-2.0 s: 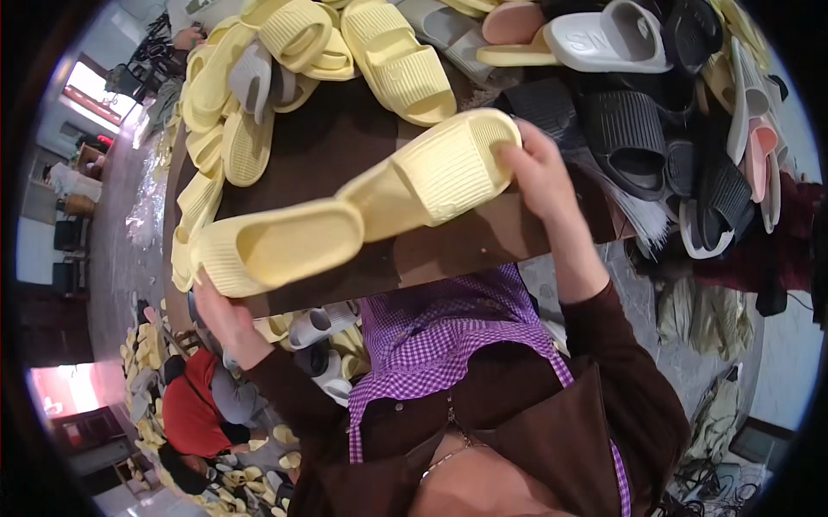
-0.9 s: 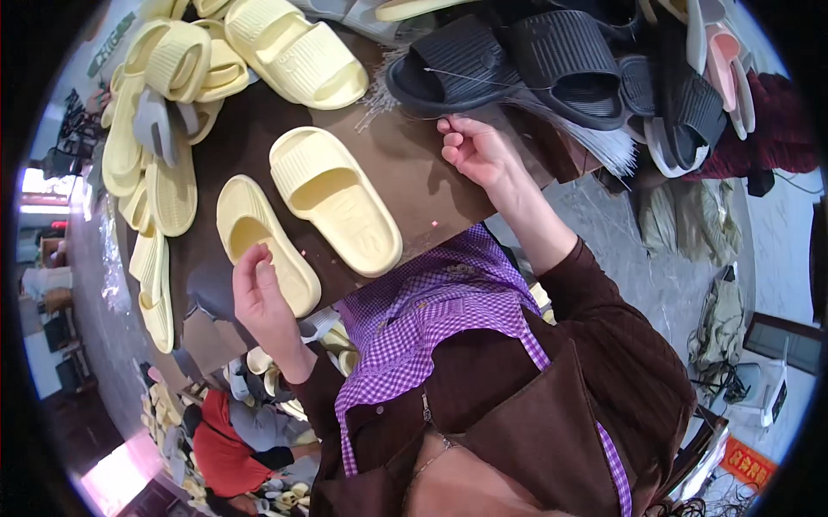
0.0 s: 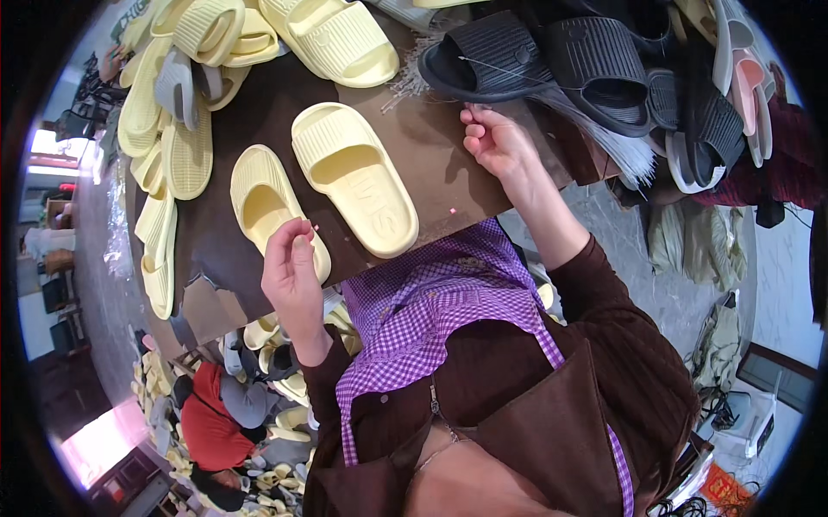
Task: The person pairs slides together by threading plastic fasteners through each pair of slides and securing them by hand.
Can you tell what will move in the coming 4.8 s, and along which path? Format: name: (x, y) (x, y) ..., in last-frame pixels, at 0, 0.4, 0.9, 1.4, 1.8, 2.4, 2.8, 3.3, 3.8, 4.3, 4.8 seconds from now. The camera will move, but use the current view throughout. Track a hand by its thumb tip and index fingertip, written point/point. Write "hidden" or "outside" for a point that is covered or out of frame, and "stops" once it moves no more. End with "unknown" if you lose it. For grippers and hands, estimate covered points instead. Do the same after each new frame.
thin clear plastic fastener: (462, 105) (464, 106) (478, 123) (476, 123) (453, 111) (438, 139) (420, 157) (370, 191) (330, 241) (320, 240) (334, 232)
left hand: (300, 237)/(299, 223) (310, 236)/(310, 220) (369, 198)/(361, 184) (440, 127)/(436, 126) (426, 131)/(424, 128) (363, 197)/(364, 188) (289, 259)/(290, 250) (279, 281)/(279, 271) (266, 308)/(263, 295) (251, 301)/(246, 287) (324, 258)/(311, 244)
right hand: (475, 106)/(469, 110) (472, 105)/(466, 106) (486, 121)/(479, 124) (500, 121)/(489, 126) (492, 131)/(473, 130) (511, 98)/(502, 103) (537, 88)/(529, 92) (483, 142)/(478, 142) (412, 186)/(404, 174) (397, 201)/(397, 195) (382, 200)/(375, 197)

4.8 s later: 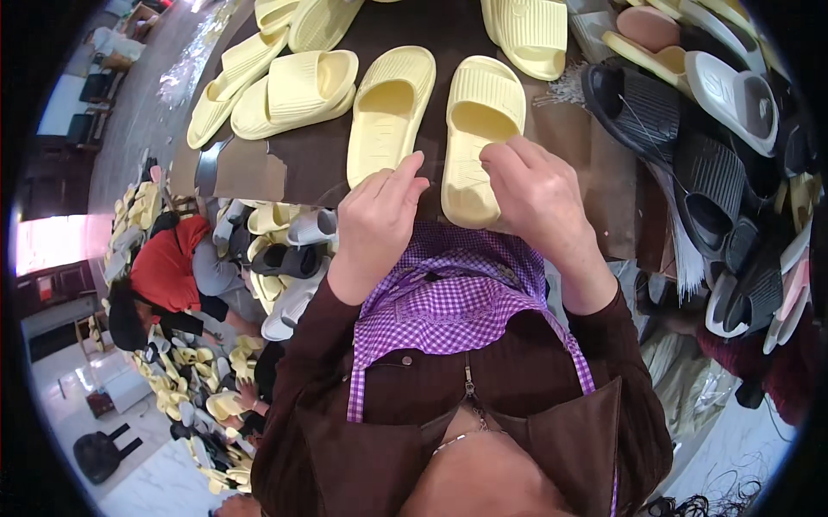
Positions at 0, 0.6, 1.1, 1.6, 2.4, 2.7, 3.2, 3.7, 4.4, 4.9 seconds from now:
pale yellow ribbed slide: (388, 116) (388, 116) (388, 116) (388, 116) (388, 116) (388, 116) (388, 116) (393, 105) (417, 140) (418, 146)
pale yellow ribbed slide: (481, 137) (481, 137) (481, 137) (481, 137) (481, 137) (481, 137) (485, 138) (480, 138) (491, 162) (491, 161)
thin clear plastic fastener: (441, 168) (443, 220) (453, 155) (448, 165) (467, 146) (445, 121) (444, 116) (440, 117) (432, 64) (436, 73)
left hand: (414, 185)/(413, 165) (434, 239)/(430, 233) (433, 184)/(428, 184) (440, 203)/(429, 206) (446, 143)/(432, 157) (435, 134)/(425, 151) (432, 123)/(421, 129) (428, 120)/(421, 119) (453, 156)/(449, 154) (442, 141)/(440, 142)
right hand: (500, 170)/(499, 164) (509, 214)/(501, 206) (497, 163)/(490, 152) (488, 170)/(482, 158) (508, 146)/(504, 128) (555, 108)/(552, 94) (512, 80)/(510, 74) (500, 66)/(499, 56) (447, 67)/(436, 61) (454, 77)/(444, 78)

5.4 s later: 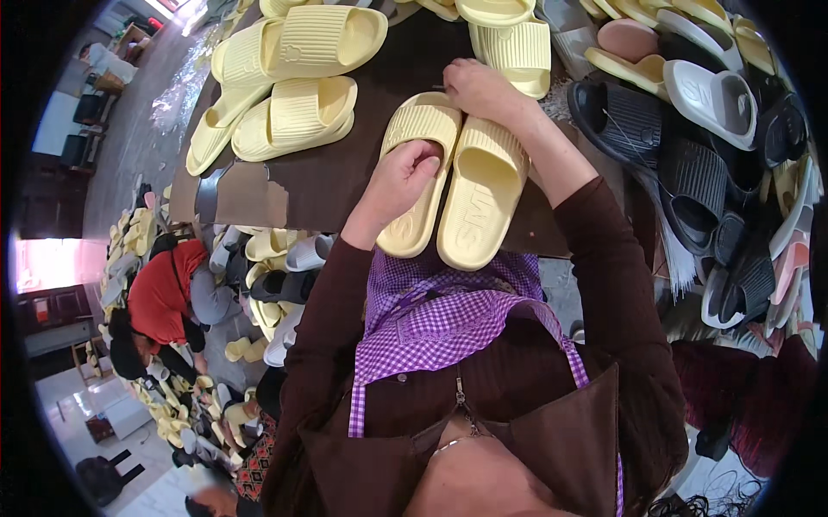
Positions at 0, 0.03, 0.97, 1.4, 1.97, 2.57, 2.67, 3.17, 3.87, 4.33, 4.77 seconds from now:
pale yellow ribbed slide: (415, 172) (417, 171) (423, 175) (423, 175) (423, 175) (423, 175) (423, 175) (423, 175) (429, 155) (429, 163) (455, 166)
pale yellow ribbed slide: (485, 181) (485, 181) (485, 181) (485, 181) (485, 181) (485, 181) (485, 181) (485, 181) (497, 147) (440, 148) (463, 141)
thin clear plastic fastener: (442, 87) (447, 82) (476, 82) (477, 86) (476, 86) (476, 93) (476, 94) hidden hidden hidden hidden
left hand: (434, 161)/(434, 160) (433, 160)/(433, 159) (460, 81)/(464, 82) (467, 81)/(470, 81) (464, 83)/(470, 84) (470, 91)/(474, 91) (473, 93)/(476, 93) (367, 172)/(354, 154) (424, 225)/(414, 190) (429, 211)/(429, 186) (427, 211)/(436, 194)
right hand: (453, 86)/(450, 84) (456, 82)/(454, 79) (490, 91)/(487, 86) (487, 97)/(485, 89) (486, 97)/(482, 90) (483, 97)/(481, 92) (483, 98)/(482, 93) (541, 212)/(537, 198) (521, 240)/(511, 234) (493, 209)/(498, 191) (531, 219)/(523, 205)

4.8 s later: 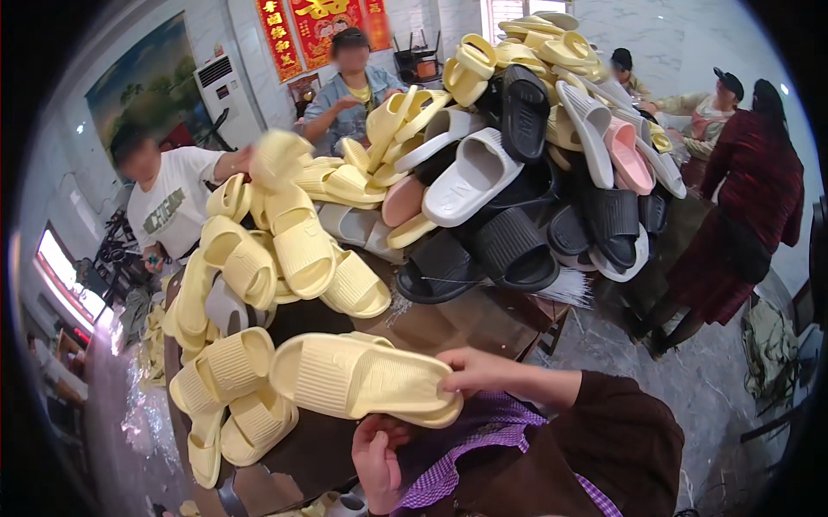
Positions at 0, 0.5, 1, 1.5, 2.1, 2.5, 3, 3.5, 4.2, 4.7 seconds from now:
pale yellow ribbed slide: (375, 393) (481, 29) hidden hidden hidden hidden hidden hidden hidden hidden
pale yellow ribbed slide: (362, 377) (485, 13) hidden hidden hidden hidden hidden hidden hidden hidden
pale yellow ribbed slide: (201, 383) (201, 383) (201, 383) (200, 390) (293, 420) (321, 427) (330, 420) (356, 408) (333, 422) (367, 425)
pale yellow ribbed slide: (235, 363) (235, 363) (235, 363) (237, 366) (343, 380) (365, 405) (370, 395) (391, 376) (419, 366) (406, 387)
left hand: (381, 432)/(378, 418) (384, 437)/(388, 428) (350, 439)/(350, 430) (360, 453)/(360, 443) (274, 453)/(281, 441) (297, 449)/(311, 449) (304, 448)/(319, 445) (335, 438)/(347, 437) (301, 458)/(310, 457) (306, 390)/(310, 384)
right hand: (439, 385)/(430, 381) (526, 24)/(515, 39) (349, 330)/(339, 327) (264, 354)/(270, 358) (391, 350)/(385, 353) (428, 361)/(420, 361) (427, 349)/(418, 351) (440, 331)/(432, 332) (474, 321)/(464, 317) (373, 319)/(369, 309)

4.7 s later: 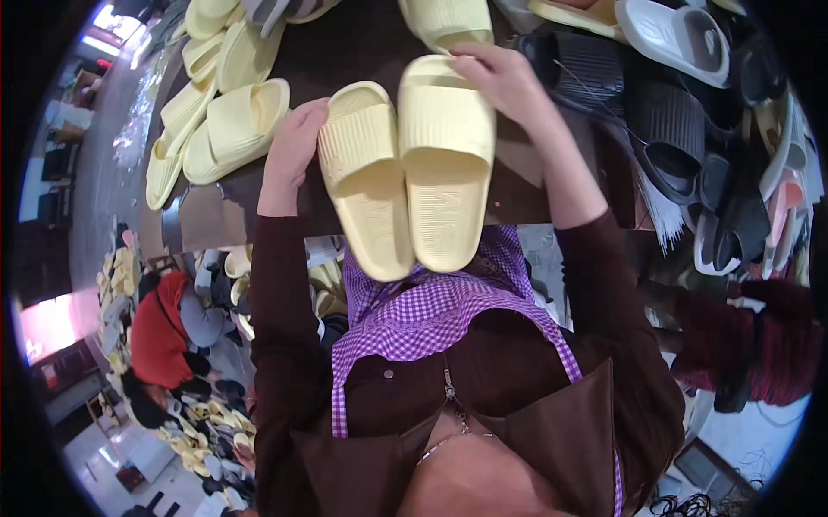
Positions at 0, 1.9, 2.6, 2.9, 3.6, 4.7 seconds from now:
thin clear plastic fastener: hidden (580, 122) (556, 156) (543, 162) (492, 132) (432, 240)
left hand: (317, 107)/(326, 103) (299, 195)/(299, 179) (542, 166)/(543, 159) (534, 163)/(529, 162) (350, 150)/(355, 148) (331, 276)/(330, 270)
right hand: (459, 62)/(459, 51) (556, 118)/(551, 119) (577, 161)/(561, 154) (585, 150)/(560, 139) (610, 132)/(594, 119) (502, 222)/(502, 197)

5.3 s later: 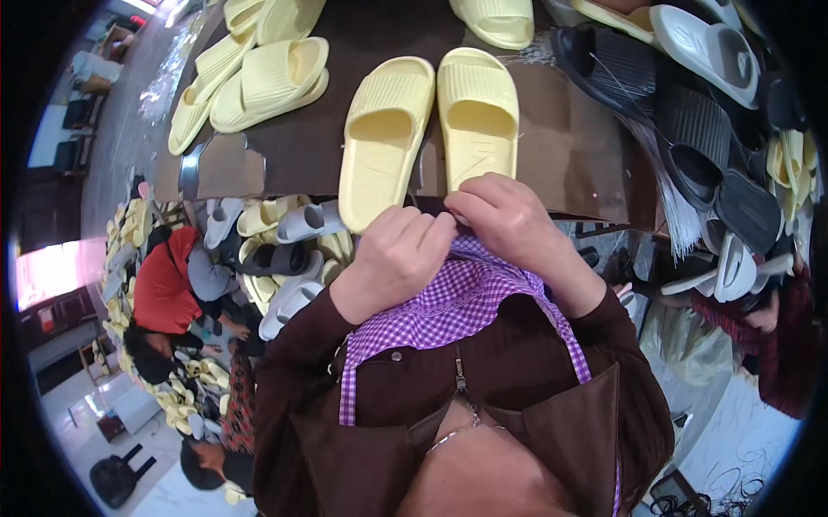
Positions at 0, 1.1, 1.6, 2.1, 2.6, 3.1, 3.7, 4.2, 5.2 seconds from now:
pale yellow ribbed slide: (386, 141) (386, 141) (386, 141) (386, 141) (386, 141) (375, 128) (382, 132) (382, 133) (393, 139)
thin clear plastic fastener: (433, 203) (450, 146) (445, 119) (448, 115) (445, 118) (408, 85) (364, 50) (393, 51) (422, 12)
left hand: (442, 232)/(441, 227) (436, 175)/(435, 171) (439, 145)/(435, 149) (439, 149)/(436, 152) (437, 151)/(440, 144) (437, 140)/(439, 127) (444, 107)/(442, 110) (441, 106)/(438, 111) (423, 32)/(432, 32)
right hand: (468, 216)/(456, 202) (483, 160)/(469, 144) (515, 68)/(508, 56) (454, 60)/(459, 60) (450, 56)/(451, 54) (417, 42)/(412, 41) (391, 53)/(388, 54) (411, 45)/(410, 46) (432, 13)/(425, 9)

